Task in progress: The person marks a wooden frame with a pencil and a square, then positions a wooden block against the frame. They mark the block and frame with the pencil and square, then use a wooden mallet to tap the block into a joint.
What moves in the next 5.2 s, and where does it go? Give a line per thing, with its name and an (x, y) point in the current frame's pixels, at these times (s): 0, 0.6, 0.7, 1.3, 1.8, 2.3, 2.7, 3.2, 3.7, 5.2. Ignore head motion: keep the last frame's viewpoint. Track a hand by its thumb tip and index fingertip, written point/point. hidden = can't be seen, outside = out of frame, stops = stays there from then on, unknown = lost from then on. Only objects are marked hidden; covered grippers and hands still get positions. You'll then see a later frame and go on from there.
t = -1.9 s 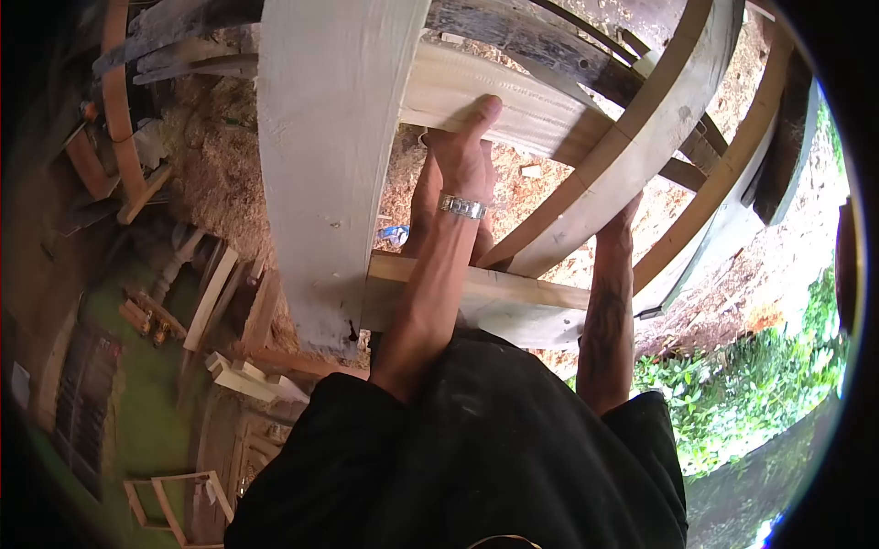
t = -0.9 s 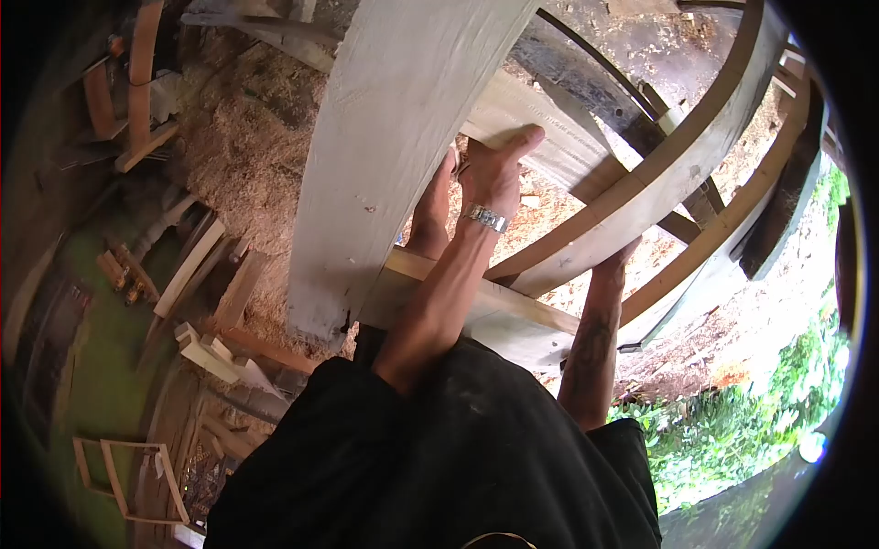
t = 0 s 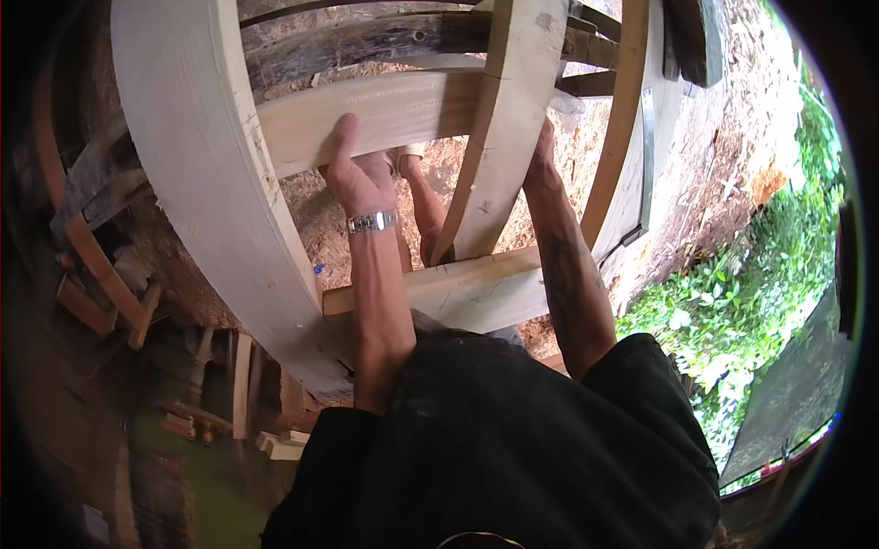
pale rectangular wooden block: (323, 124) (313, 126) (312, 127) (307, 122) (305, 124) (309, 124) (304, 128) (304, 136) (302, 144) (473, 223)
yellow pencil: hidden hidden (556, 107) (586, 188) (548, 203) (527, 205) (527, 202) (544, 197) (516, 149) (632, 297)
left hand: (345, 120)/(337, 108) (332, 125)/(332, 105) (333, 124)/(333, 104) (330, 125)/(327, 108) (333, 125)/(329, 112) (331, 125)/(328, 109) (329, 127)/(326, 109) (273, 151)/(269, 144) (256, 169)/(264, 149) (393, 223)/(407, 182)
right hand: (524, 104)/(505, 98) (535, 108)/(518, 104) (554, 113)/(530, 110) (578, 190)/(575, 181) (546, 207)/(546, 200) (531, 210)/(532, 205) (531, 208)/(532, 204) (544, 200)/(543, 192) (499, 145)/(476, 141) (598, 318)/(610, 290)

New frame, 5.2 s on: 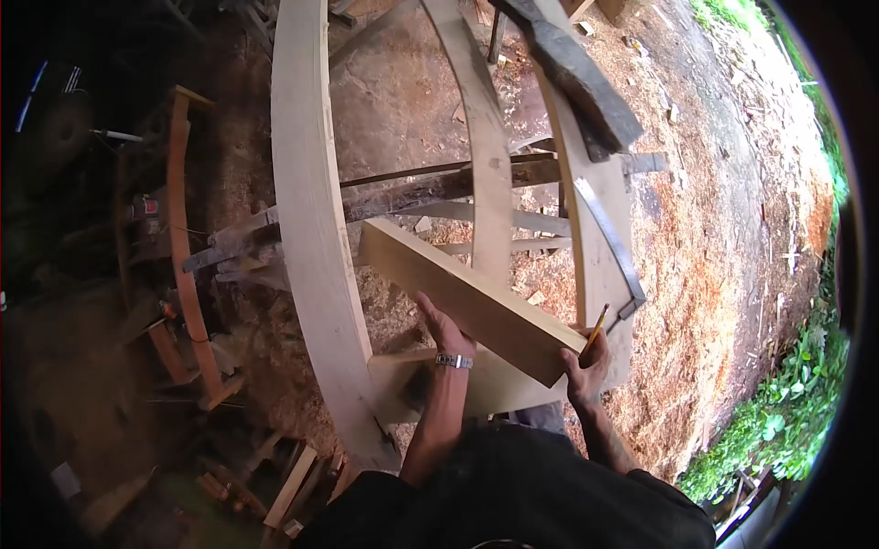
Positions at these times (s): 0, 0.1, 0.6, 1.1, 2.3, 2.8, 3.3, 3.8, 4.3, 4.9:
pale rectangular wooden block: (467, 299) (482, 310) (473, 402) (419, 451) (423, 401) (428, 399) (427, 399) (425, 402) (421, 388) (477, 449)
yellow pencil: (595, 331) (614, 347) (609, 395) (527, 414) (533, 366) (533, 360) (644, 259) (663, 269) (684, 315) (703, 369)
metal try square: (613, 247) (613, 247) (613, 247) (613, 247) (613, 247) (613, 247) (604, 230) (628, 245) (668, 324) (681, 326)
left hand: (416, 299)/(434, 285) (429, 305)/(444, 289) (450, 410)/(451, 385) (371, 469)/(379, 437) (402, 410)/(427, 405) (399, 409)/(424, 402) (379, 426)/(365, 423) (359, 420)/(361, 421) (364, 366)/(350, 416) (486, 450)/(478, 417)
right hand: (560, 349)/(577, 333) (583, 369)/(596, 356) (592, 423)/(592, 408) (522, 454)/(525, 424) (527, 393)/(535, 370) (536, 380)/(545, 362) (629, 280)/(643, 270) (647, 288)/(648, 282) (676, 369)/(672, 373) (683, 376)/(676, 376)

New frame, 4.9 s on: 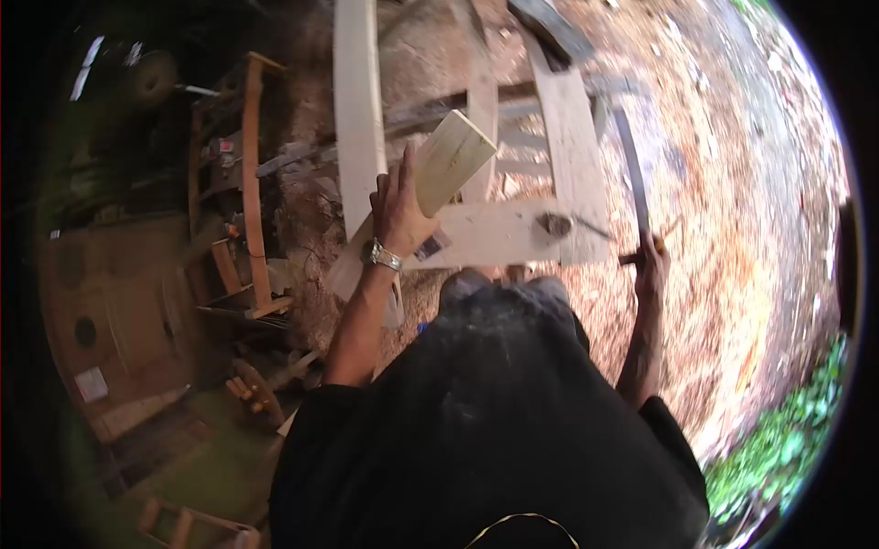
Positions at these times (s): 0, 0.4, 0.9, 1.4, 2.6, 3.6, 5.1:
pale rectangular wooden block: (419, 189) (440, 251) (429, 250) (408, 256) stops
yellow pencil: (669, 231) (650, 272) (607, 272) (470, 250) (522, 241) (522, 240) (528, 252)
metal try square: (637, 187) (625, 252) (582, 244) (481, 199) (463, 241) stops
left hand: (434, 213)/(408, 141) (450, 272)/(479, 218) (446, 269)/(470, 218) (470, 218)/(475, 227) (457, 245)/(458, 235) stops
right hand: (646, 232)/(641, 237) (636, 276)/(628, 275) (591, 280)/(585, 279) (444, 261)/(447, 265) (513, 248)/(513, 244) stops

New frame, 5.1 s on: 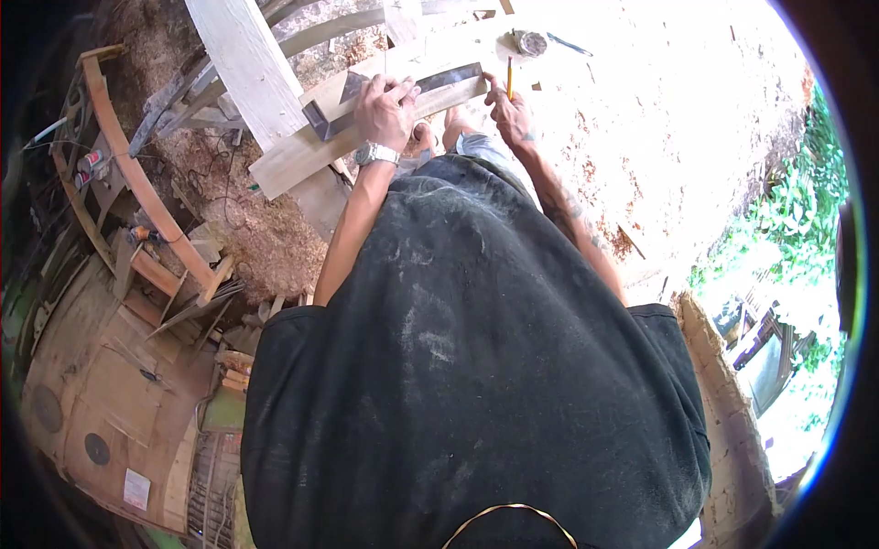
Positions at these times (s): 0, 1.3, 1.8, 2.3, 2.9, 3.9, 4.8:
yellow pencil: (510, 78) (504, 72) (473, 60) (509, 55) (549, 60) (508, 75) (539, 88)
metal try square: (419, 86) (418, 88) (419, 87) (419, 87) (418, 87) (415, 89) (350, 1)
left hand: (417, 91)/(412, 80) (417, 93)/(414, 82) (416, 93)/(414, 82) (414, 93)/(412, 82) (414, 93)/(413, 83) (413, 93)/(411, 87) outside/(321, 1)
right hand: (494, 80)/(481, 79) (491, 75)/(484, 79) (442, 83)/(475, 80) (476, 66)/(497, 81) (532, 50)/(516, 76) (465, 82)/(468, 82) (503, 85)/(501, 89)

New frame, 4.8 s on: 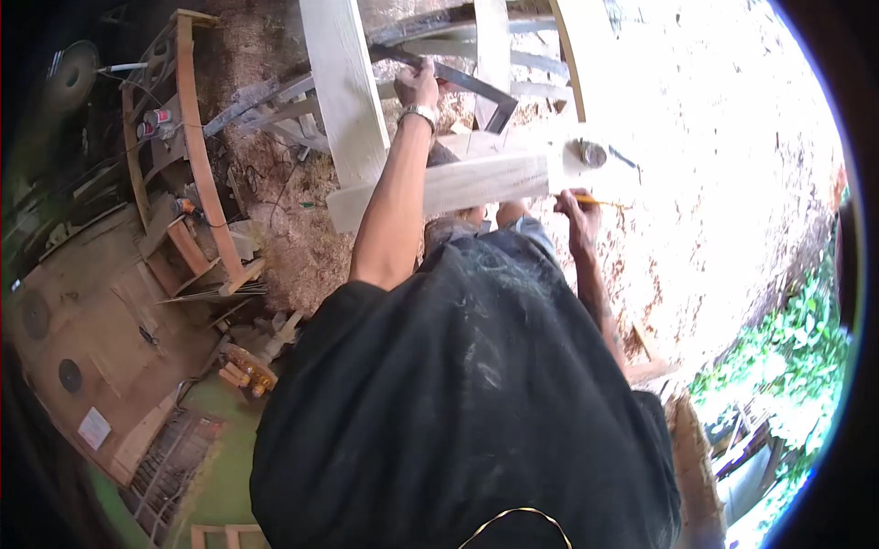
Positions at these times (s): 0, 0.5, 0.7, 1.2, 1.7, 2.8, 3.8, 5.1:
yellow pencil: (593, 200) (624, 202) (625, 189) (634, 188) (626, 195) (592, 167) (579, 162) (570, 178)
metal try square: (456, 77) (445, 57) (428, 49) (413, 52) (410, 57) (497, 168) (505, 164) (497, 164)
left hand: (426, 57)/(431, 68) (421, 51)/(421, 60) (391, 51)/(398, 57) (371, 59)/(374, 54) (373, 59)/(376, 53) (496, 170)/(493, 160) (503, 169)/(505, 158) (499, 168)/(501, 160)
right hand: (565, 192)/(562, 194) (598, 191)/(595, 194) (598, 181)/(595, 185) (605, 182)/(603, 185) (597, 189)/(595, 192) (575, 182)/(567, 173) (561, 174)/(555, 170) (544, 161)/(531, 166)

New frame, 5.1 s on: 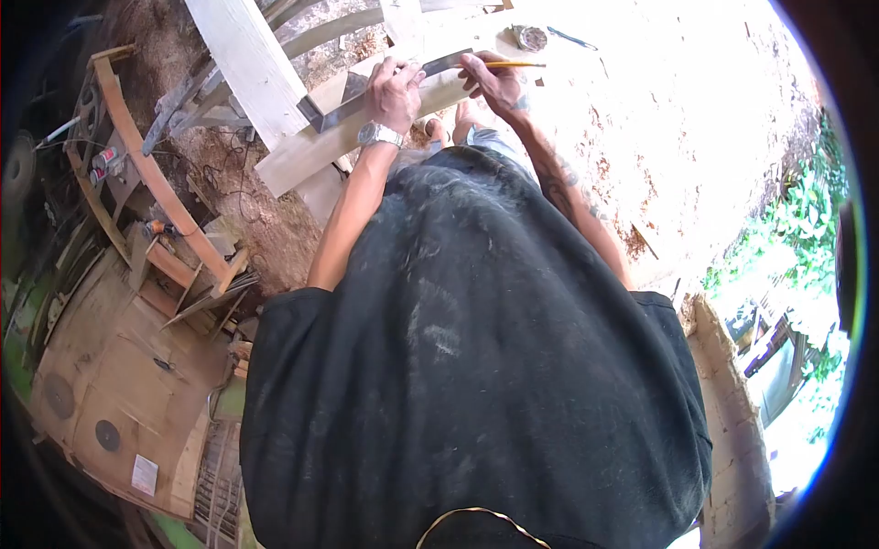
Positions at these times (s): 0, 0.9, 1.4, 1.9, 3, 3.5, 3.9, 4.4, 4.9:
yellow pencil: (507, 65) (499, 72) (499, 72) (499, 72) (476, 96) stops
metal try square: (418, 71) (365, 102) (365, 102) (364, 101) (438, 64) (427, 43) stops
left hand: (421, 76)/(421, 66) (421, 75)/(419, 67) (421, 75)/(420, 66) (420, 75)/(420, 65) (422, 74)/(397, 48) (453, 125)/(460, 85) stops
right hand: (469, 54)/(458, 64) (464, 68)/(454, 67) (464, 69)/(455, 68) (464, 69)/(454, 69) (461, 107)/(457, 111) (457, 98)/(451, 104) (454, 101)/(453, 105) (458, 98)/(453, 102) (460, 97)/(454, 102)

